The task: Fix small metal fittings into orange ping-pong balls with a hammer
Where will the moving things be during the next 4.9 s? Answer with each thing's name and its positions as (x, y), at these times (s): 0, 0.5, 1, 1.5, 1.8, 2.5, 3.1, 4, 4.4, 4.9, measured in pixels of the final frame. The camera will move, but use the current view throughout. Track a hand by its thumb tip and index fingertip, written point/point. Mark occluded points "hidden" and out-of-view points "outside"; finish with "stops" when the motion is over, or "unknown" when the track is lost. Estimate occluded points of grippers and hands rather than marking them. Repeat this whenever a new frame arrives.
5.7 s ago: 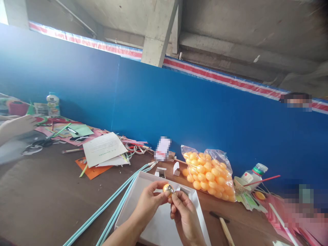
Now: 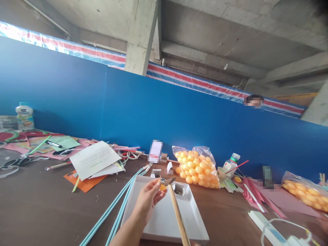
wooden-handled hammer: hidden hidden (220, 219) (212, 207) stops

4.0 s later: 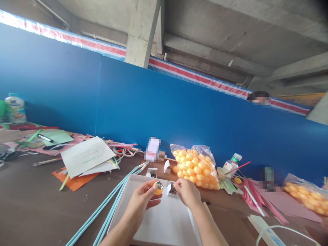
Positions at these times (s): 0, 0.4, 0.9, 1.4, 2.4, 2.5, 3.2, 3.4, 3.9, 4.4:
small metal fitting: (174, 183) (170, 182) (171, 184) (172, 186) (165, 192) stops
right hand: (177, 184)/(177, 189) (174, 181)/(173, 186) (173, 185)/(171, 190) (175, 186)/(171, 191) (167, 192)/(166, 196) stops

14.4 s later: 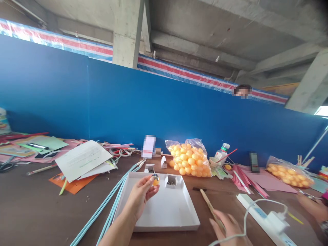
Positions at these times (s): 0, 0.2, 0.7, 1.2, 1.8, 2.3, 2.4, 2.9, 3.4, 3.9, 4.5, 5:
small metal fitting: hidden hidden hidden (169, 174) (169, 174) (163, 178) (162, 179) (160, 183) stops

